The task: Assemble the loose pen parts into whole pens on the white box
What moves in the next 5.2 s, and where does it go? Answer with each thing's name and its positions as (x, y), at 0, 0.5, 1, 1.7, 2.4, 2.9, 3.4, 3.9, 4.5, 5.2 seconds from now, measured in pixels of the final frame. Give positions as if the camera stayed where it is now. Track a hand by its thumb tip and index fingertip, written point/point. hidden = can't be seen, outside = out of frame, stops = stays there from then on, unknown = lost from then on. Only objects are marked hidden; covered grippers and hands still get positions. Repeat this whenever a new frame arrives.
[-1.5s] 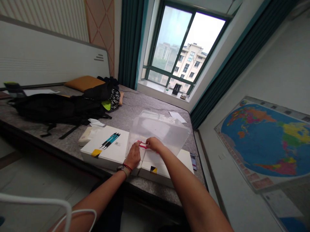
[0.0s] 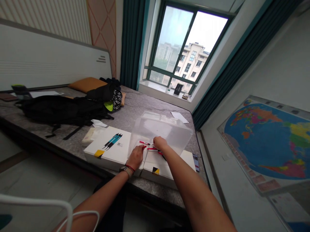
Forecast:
right hand: (155, 145)/(154, 144) (152, 145)/(151, 146) (162, 144)/(160, 144) (166, 146)/(165, 146) (166, 145)/(165, 144) (164, 142)/(164, 143) (165, 145)/(165, 144) (163, 145)/(160, 143) (149, 148)/(147, 146) (155, 139)/(156, 140)

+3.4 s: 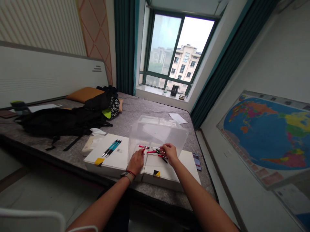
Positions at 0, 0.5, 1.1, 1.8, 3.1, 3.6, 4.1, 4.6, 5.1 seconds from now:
red pen barrel: (143, 150) (143, 149) (142, 150) (141, 152) (145, 153) (146, 153) (144, 151) (149, 156) (151, 162)
left hand: (143, 154)/(145, 150) (143, 154)/(145, 150) (141, 155)/(144, 150) (142, 155)/(144, 152) (143, 155)/(145, 155) (146, 155)/(146, 155) (144, 154)/(145, 154) (147, 159)/(148, 159) (148, 164)/(148, 164)
right hand: (164, 146)/(164, 145) (162, 147)/(159, 145) (148, 151)/(146, 149) (154, 142)/(155, 143) (150, 146)/(149, 147) (151, 148)/(151, 150) (158, 144)/(158, 145) (155, 149)/(153, 149) (148, 150)/(147, 150)

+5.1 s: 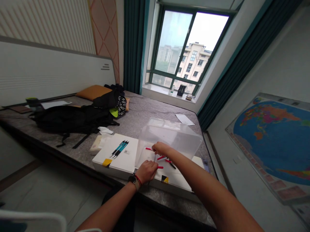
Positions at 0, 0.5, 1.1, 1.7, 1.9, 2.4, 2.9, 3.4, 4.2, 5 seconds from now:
red pen barrel: (159, 168) (158, 166) (152, 158) (152, 157) (152, 157) (155, 161) (150, 156) (153, 159) (152, 157) (149, 158)
left hand: (157, 169)/(156, 170) (156, 168)/(155, 168) (152, 159)/(153, 159) (153, 159)/(154, 159) (153, 160)/(155, 158) (155, 163)/(160, 155) (152, 158)/(153, 159) (156, 160)/(159, 158) (155, 157)/(156, 159) (152, 157)/(153, 160)
right hand: (156, 154)/(155, 153) (151, 159)/(150, 158) (156, 153)/(156, 152) (156, 155)/(156, 153) (163, 148)/(163, 148) (165, 156)/(163, 157) (162, 159)/(161, 159) (158, 158)/(157, 158) (162, 150)/(162, 150) (165, 147)/(164, 148)

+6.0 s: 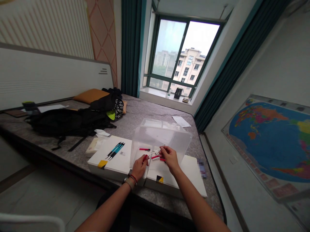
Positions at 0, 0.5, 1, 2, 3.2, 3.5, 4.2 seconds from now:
thin pen refill: (158, 152) (150, 153) stops
right hand: (161, 148)/(160, 148) (154, 147)/(151, 150) (152, 156)/(151, 152) (153, 150)/(151, 149) (147, 154)/(146, 153) (164, 147)/(163, 145) (166, 158)/(165, 157)

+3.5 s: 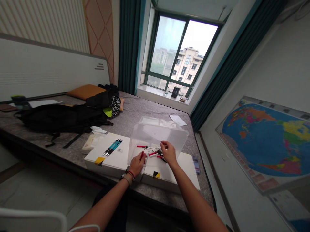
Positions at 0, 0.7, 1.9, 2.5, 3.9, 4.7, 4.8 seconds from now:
red pen barrel: (142, 155) (143, 156) (143, 157) (143, 156) (151, 156) stops
left hand: (145, 155)/(146, 158) (145, 155)/(146, 158) (145, 156)/(146, 159) (145, 157)/(146, 159) (150, 158)/(151, 160) stops
right hand: (162, 144)/(160, 143) (163, 155)/(162, 154) (157, 147)/(153, 146) (156, 146)/(153, 146) (156, 153)/(156, 155) (153, 153)/(153, 155) (153, 152)/(154, 156)

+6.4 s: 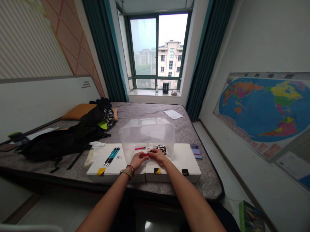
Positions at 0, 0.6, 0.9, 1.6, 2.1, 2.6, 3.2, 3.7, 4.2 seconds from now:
red pen barrel: (145, 155) (143, 155) (143, 155) (138, 157) (136, 154) (136, 155) stops
black pen grip section: (148, 153) (148, 153) (147, 152) (138, 148) (137, 148) (140, 149) (141, 149) stops
left hand: (149, 157)/(148, 157) (149, 156)/(147, 156) (149, 156)/(147, 157) (138, 151)/(141, 153) (136, 151)/(139, 154) (139, 153)/(141, 155) stops
right hand: (149, 154)/(149, 153) (149, 153)/(149, 153) (149, 153)/(148, 151) (155, 138)/(155, 140) (154, 146)/(153, 147) (149, 147)/(149, 148) (148, 146)/(148, 147) (147, 145)/(145, 145) (147, 146)/(145, 147)

